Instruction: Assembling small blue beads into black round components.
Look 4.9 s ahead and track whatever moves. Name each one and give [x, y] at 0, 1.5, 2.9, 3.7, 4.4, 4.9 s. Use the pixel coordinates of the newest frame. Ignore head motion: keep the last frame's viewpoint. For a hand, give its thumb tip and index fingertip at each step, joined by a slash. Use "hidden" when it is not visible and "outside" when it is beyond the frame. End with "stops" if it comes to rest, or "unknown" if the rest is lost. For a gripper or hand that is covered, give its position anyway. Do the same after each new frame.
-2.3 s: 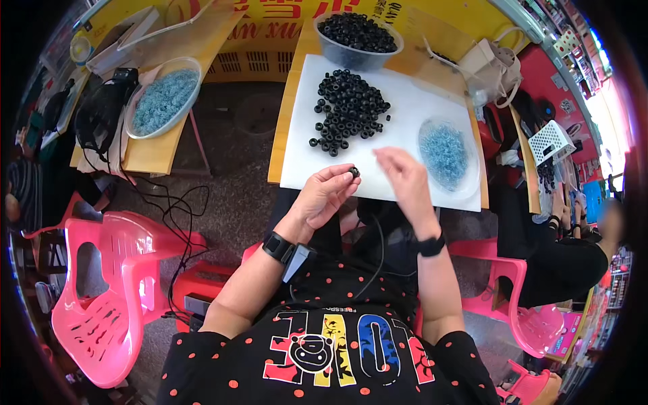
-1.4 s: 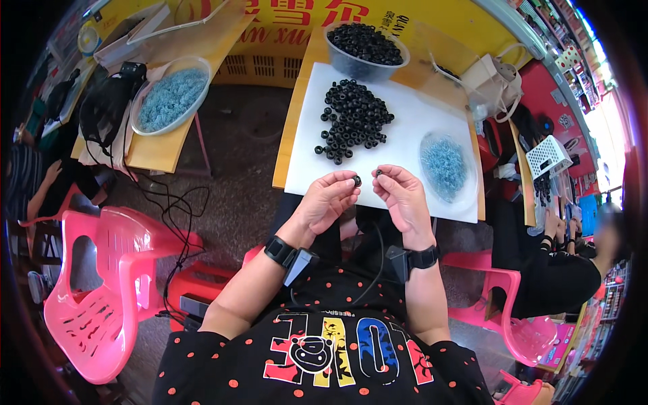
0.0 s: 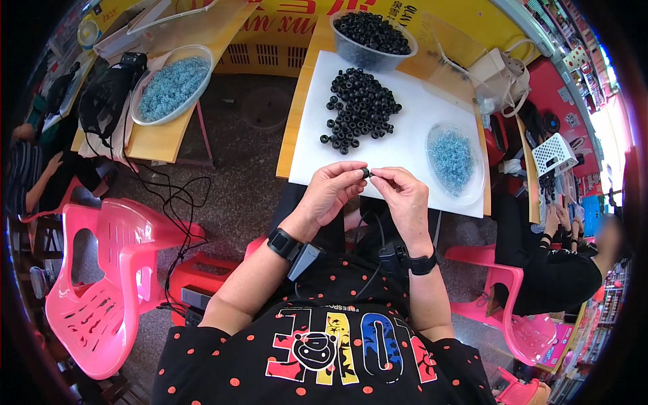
black round ring component: [366, 173] [368, 174] [368, 175] [374, 190] [386, 167] [387, 167]
left hand: [357, 171]/[364, 165] [359, 172]/[366, 166] [361, 175]/[368, 168] [366, 188]/[376, 172] [387, 170]/[390, 151] [384, 172]/[387, 161]
right hand: [375, 180]/[375, 171] [376, 182]/[378, 173] [372, 186]/[376, 176] [370, 196]/[368, 181] [391, 176]/[392, 167] [393, 179]/[393, 170]

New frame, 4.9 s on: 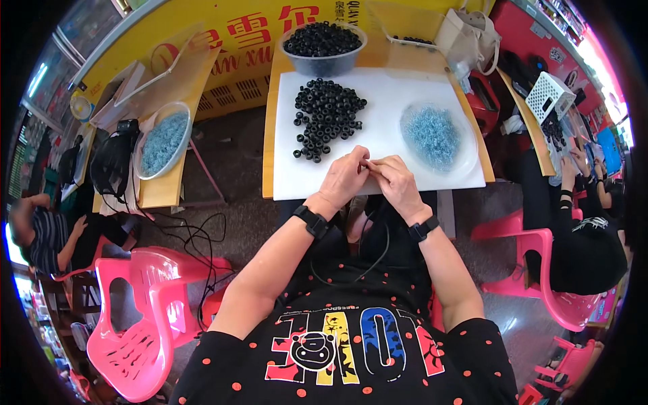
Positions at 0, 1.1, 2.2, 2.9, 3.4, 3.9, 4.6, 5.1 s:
black round ring component: [366, 163] [396, 73] hidden hidden hidden hidden hidden hidden
black round ring component: hidden hidden hidden hidden [331, 148] [338, 170] [341, 174] [343, 173]
left hand: [366, 168]/[364, 158] [353, 154]/[358, 155] [325, 158]/[330, 152] [324, 158]/[335, 165] [329, 161]/[340, 167] [328, 164]/[338, 169] [335, 174]/[338, 167] [336, 174]/[340, 167]
right hand: [375, 173]/[372, 164] [404, 80]/[399, 79] [342, 153]/[344, 151] [339, 147]/[336, 141] [337, 153]/[332, 143] [345, 176]/[341, 163] [453, 171]/[459, 171] [457, 168]/[459, 170]

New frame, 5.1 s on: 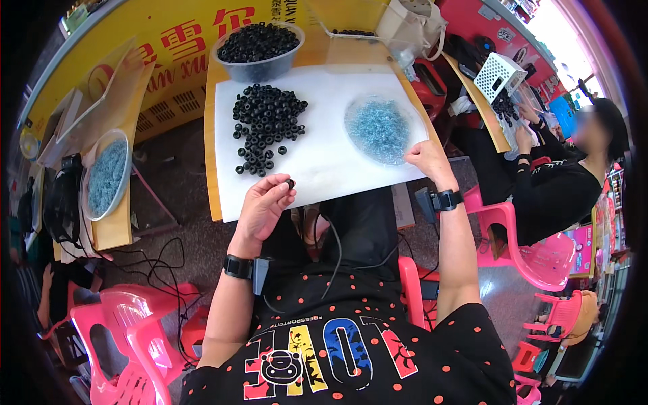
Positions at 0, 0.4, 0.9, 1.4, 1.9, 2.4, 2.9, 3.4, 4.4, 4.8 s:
black round ring component: [291, 183] [293, 185] [301, 184] [307, 188] [303, 184] [289, 178] [286, 176] [286, 176] [292, 178] [293, 178]
small black plug: hidden hidden hidden hidden hidden hidden hidden [306, 129] [304, 170] [297, 178]
small translucent blue bead: hidden hidden [387, 141] [344, 159] [303, 185] hidden hidden hidden hidden hidden
left hand: [283, 185]/[286, 178] [288, 187]/[291, 179] [294, 187]/[298, 178] [299, 192]/[303, 180] [296, 189]/[298, 177] [280, 181]/[283, 171] [277, 179]/[281, 170] [278, 179]/[283, 170] [284, 180]/[288, 172] [284, 180]/[289, 171]
right hand: [408, 158]/[411, 159] [409, 145]/[410, 145] [393, 135]/[391, 138] [351, 161]/[346, 154] [311, 188]/[307, 179] [315, 148]/[311, 141] [314, 129]/[310, 122] [310, 129]/[308, 123] [309, 169]/[303, 163] [302, 176]/[297, 170]

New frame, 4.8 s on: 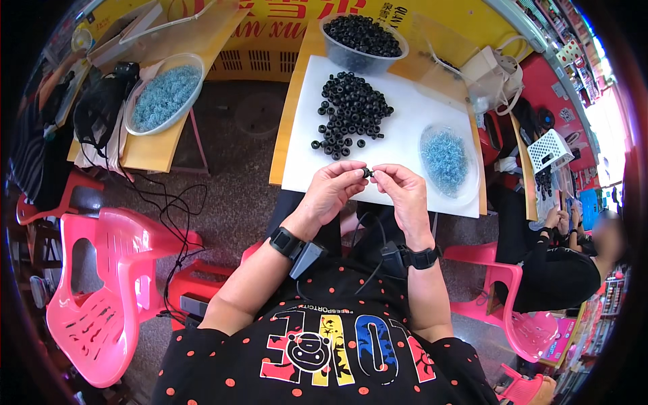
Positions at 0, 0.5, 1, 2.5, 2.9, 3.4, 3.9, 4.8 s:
black round ring component: [366, 172] [366, 172] [365, 173] [367, 186] [369, 193] [365, 187] [382, 166] [378, 166]
small black plug: [372, 174] [374, 172] [370, 175] [369, 188] hidden hidden hidden hidden
left hand: [358, 171]/[363, 165] [358, 172]/[363, 165] [357, 172]/[364, 165] [360, 182]/[366, 167] [362, 189]/[374, 174] [359, 183]/[374, 176] [382, 172]/[377, 152] [379, 170]/[380, 163]
right hand: [378, 175]/[374, 168] [377, 177]/[376, 168] [373, 179]/[373, 172] [366, 194]/[366, 176] [365, 202]/[361, 185] [361, 193]/[359, 178] [383, 187]/[385, 163] [470, 224]/[466, 216]

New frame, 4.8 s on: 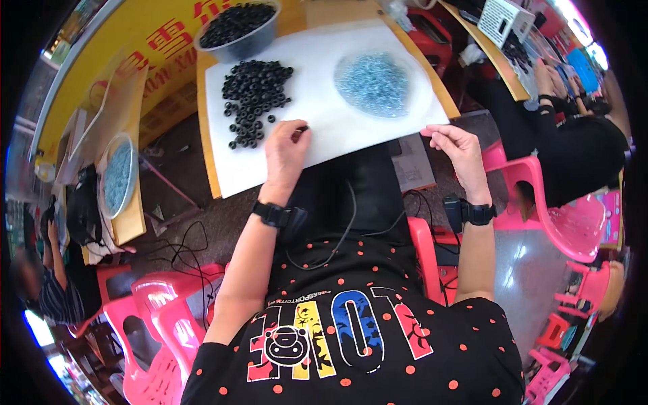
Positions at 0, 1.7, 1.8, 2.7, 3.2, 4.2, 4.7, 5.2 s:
black round ring component: [303, 129] hidden hidden [280, 129] [284, 129] [270, 144] [277, 144] [278, 144]
small black plug: hidden hidden hidden hidden [447, 162] [289, 122] stops
left hand: [306, 132]/[303, 126] [257, 133]/[254, 127] [257, 132]/[253, 127] [276, 131]/[276, 123] [282, 132]/[281, 123] [265, 149]/[266, 139] [272, 148]/[273, 139] [272, 148]/[274, 139]
right hand: [434, 136]/[426, 128] [418, 194]/[418, 191] [417, 193]/[416, 191] [447, 178]/[448, 179] [447, 169]/[446, 164] [322, 121]/[319, 110] [400, 109]/[401, 106] [361, 106]/[360, 105]

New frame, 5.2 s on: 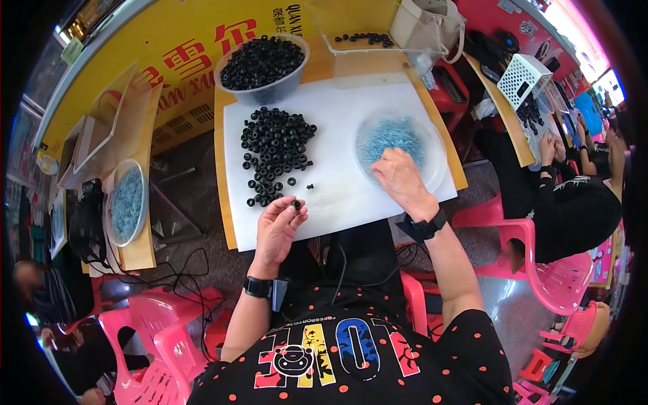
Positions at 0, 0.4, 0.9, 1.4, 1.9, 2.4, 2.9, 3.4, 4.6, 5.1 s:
black round ring component: [297, 205] [304, 201] [324, 199] [324, 221] [302, 203] [308, 201] [310, 203] [310, 202] [322, 221] [334, 198]
small black plug: [310, 186] [310, 186] [310, 186] [310, 186] [314, 183] [311, 203] [312, 205] [312, 205] hidden hidden
small translucent blue bead: hidden [375, 171] [330, 199] hidden hidden hidden hidden hidden hidden hidden
left hand: [290, 208]/[292, 198] [299, 204]/[302, 195] [318, 204]/[322, 193] [316, 223]/[324, 214] [293, 206]/[299, 200] [298, 202]/[303, 196] [302, 205]/[307, 196] [301, 203]/[307, 194] [312, 219]/[322, 201] [324, 197]/[325, 181]
right hand: [378, 173]/[378, 172] [380, 176]/[381, 172] [341, 203]/[341, 196] [331, 222]/[331, 215] [318, 187]/[316, 179] [319, 207]/[316, 200] [318, 210]/[317, 202] [315, 212]/[317, 205] [319, 232]/[313, 215] [331, 207]/[323, 191]

